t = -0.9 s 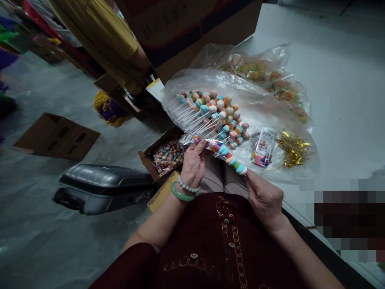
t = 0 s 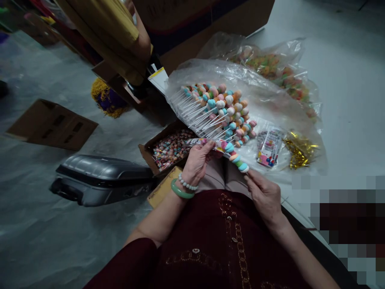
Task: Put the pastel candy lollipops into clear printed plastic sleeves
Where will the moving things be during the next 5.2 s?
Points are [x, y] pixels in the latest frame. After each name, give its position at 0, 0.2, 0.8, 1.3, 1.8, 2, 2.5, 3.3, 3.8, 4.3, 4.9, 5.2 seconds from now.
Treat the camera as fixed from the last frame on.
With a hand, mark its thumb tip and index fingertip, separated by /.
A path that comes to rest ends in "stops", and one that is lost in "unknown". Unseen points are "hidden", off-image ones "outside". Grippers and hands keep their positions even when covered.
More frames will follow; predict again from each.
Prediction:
pastel candy lollipop: [235, 157] [231, 159] [229, 164] [226, 161] [226, 160] [225, 158] [222, 160] [222, 163] [225, 161] stops
clear printed plastic sleeve: [208, 144] [208, 146] [215, 152] [217, 151] [218, 150] [219, 149] [212, 151] [213, 154] [213, 149] stops
left hand: [217, 140]/[217, 144] [214, 141]/[214, 144] [222, 150]/[222, 153] [224, 150]/[224, 153] [226, 151]/[225, 156] [229, 153]/[229, 154] [215, 144]/[216, 146] [216, 146]/[216, 150] [220, 151]/[216, 149] [226, 155]/[224, 154] [218, 146]/[214, 147] [221, 149]/[219, 148]
right hand: [246, 178]/[242, 168] [245, 181]/[240, 169] [240, 180]/[233, 179] [234, 176]/[230, 177] [236, 176]/[232, 178] [232, 172]/[228, 174] [233, 173]/[229, 173] [233, 176]/[229, 178] [238, 175]/[231, 169] [231, 176]/[226, 176] stops

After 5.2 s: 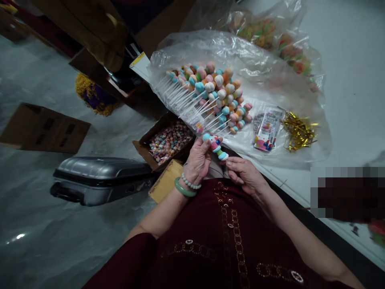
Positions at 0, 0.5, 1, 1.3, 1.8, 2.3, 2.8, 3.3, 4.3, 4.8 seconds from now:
pastel candy lollipop: [216, 148] [219, 143] [217, 148] [221, 148] [224, 148] [220, 148] [218, 145] [223, 144] [213, 137] [211, 134]
clear printed plastic sleeve: [206, 137] [213, 133] [208, 138] [215, 141] [221, 143] [215, 139] [213, 138] [221, 139] [212, 137] [211, 133]
left hand: [212, 137]/[212, 137] [224, 144]/[224, 147] [213, 135]/[211, 134] [219, 137]/[219, 138] [229, 144]/[228, 142] [223, 140]/[221, 139] [218, 136]/[220, 137] [228, 142]/[228, 140] [234, 151]/[229, 159] [229, 143]/[227, 145]

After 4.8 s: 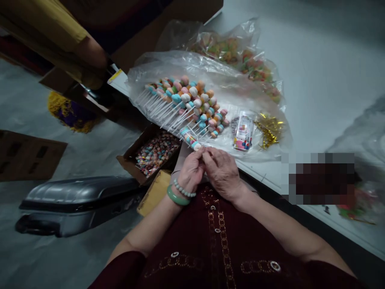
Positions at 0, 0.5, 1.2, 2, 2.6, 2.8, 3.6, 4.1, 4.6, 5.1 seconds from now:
pastel candy lollipop: [191, 140] [206, 145] [225, 143] [228, 141] [228, 143] [227, 144] [227, 196] [233, 129] [190, 169] hidden
clear printed plastic sleeve: [191, 140] [205, 145] [226, 143] [229, 141] [228, 143] [227, 143] [229, 199] [234, 127] hidden hidden
gold twist tie: hidden hidden [264, 143] [231, 153] [221, 157] [219, 157] [210, 179] [207, 145] hidden hidden
left hand: [209, 147]/[207, 149] [223, 157]/[225, 151] [222, 153]/[217, 162] [225, 152]/[219, 160] [223, 155]/[219, 161] [222, 154]/[217, 162] [213, 179]/[203, 183] [204, 145]/[209, 147] [189, 175]/[192, 169] [168, 157]/[167, 151]
right hand: [208, 161]/[204, 154] [217, 156]/[215, 162] [263, 148]/[259, 147] [240, 152]/[238, 155] [226, 160]/[227, 165] [223, 159]/[227, 164] [212, 184]/[215, 185] [210, 144]/[212, 154] [191, 169]/[195, 172] [244, 138]/[250, 138]

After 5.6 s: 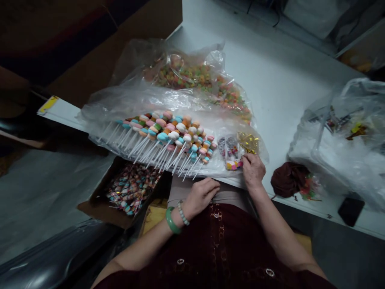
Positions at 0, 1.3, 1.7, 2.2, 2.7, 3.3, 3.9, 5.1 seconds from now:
clear printed plastic sleeve: [233, 153] [220, 184] [213, 184] [182, 189] [186, 185] [193, 176] [201, 179] [207, 183]
pastel candy lollipop: hidden hidden hidden [207, 151] [207, 151] [229, 178] [225, 183] [218, 188]
left hand: [218, 189]/[222, 189] [233, 181]/[224, 182] [223, 181]/[218, 183] [188, 187]/[187, 190] [191, 187]/[188, 186] [196, 176]/[199, 175] [203, 180]/[203, 177] [216, 187]/[214, 184]
right hand: [245, 157]/[242, 158] [226, 184]/[230, 188] [222, 184]/[228, 191] [200, 160]/[204, 164] [197, 156]/[205, 159] [240, 195]/[236, 190] [245, 197]/[236, 190] [229, 199]/[226, 198]

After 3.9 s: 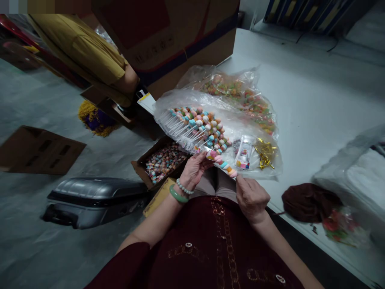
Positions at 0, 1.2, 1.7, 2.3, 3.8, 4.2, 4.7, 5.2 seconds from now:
clear printed plastic sleeve: [207, 153] [211, 160] [210, 160] [209, 160] [208, 162] [208, 161] [211, 156] [214, 160]
pastel candy lollipop: [226, 166] [219, 168] [215, 167] [214, 164] [212, 167] [214, 166] [216, 165] [217, 164]
left hand: [208, 151]/[209, 153] [216, 162]/[216, 163] [215, 161]/[215, 165] [215, 163]/[217, 167] [204, 153]/[202, 160] [205, 152]/[203, 158] [217, 160]/[216, 161] [221, 164]/[219, 167]
right hand: [239, 182]/[234, 176] [226, 182]/[224, 182] [221, 180]/[220, 181] [220, 175]/[218, 176] [219, 172]/[220, 176] [219, 172]/[220, 176] [219, 171]/[219, 175] [221, 169]/[221, 174]

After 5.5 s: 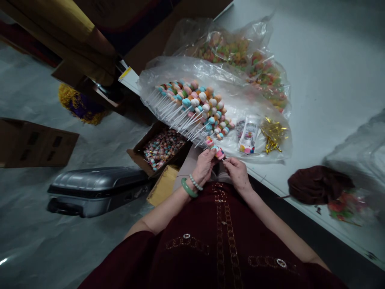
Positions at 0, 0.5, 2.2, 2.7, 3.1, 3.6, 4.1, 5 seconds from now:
clear printed plastic sleeve: [213, 146] [208, 146] [207, 146] [231, 141] [234, 141] [229, 141] [232, 140] [236, 146]
pastel candy lollipop: [216, 150] [210, 148] [208, 147] [230, 143] [233, 142] [229, 142] [232, 141] [235, 146]
left hand: [218, 148]/[217, 153] [207, 141]/[208, 143] unknown
right hand: [223, 162]/[222, 165] [222, 162]/[221, 165] [220, 157]/[218, 159] [229, 158]/[230, 153] [258, 150]/[253, 151] [274, 152]/[270, 149] [277, 149]/[274, 149] [273, 153]/[277, 153]

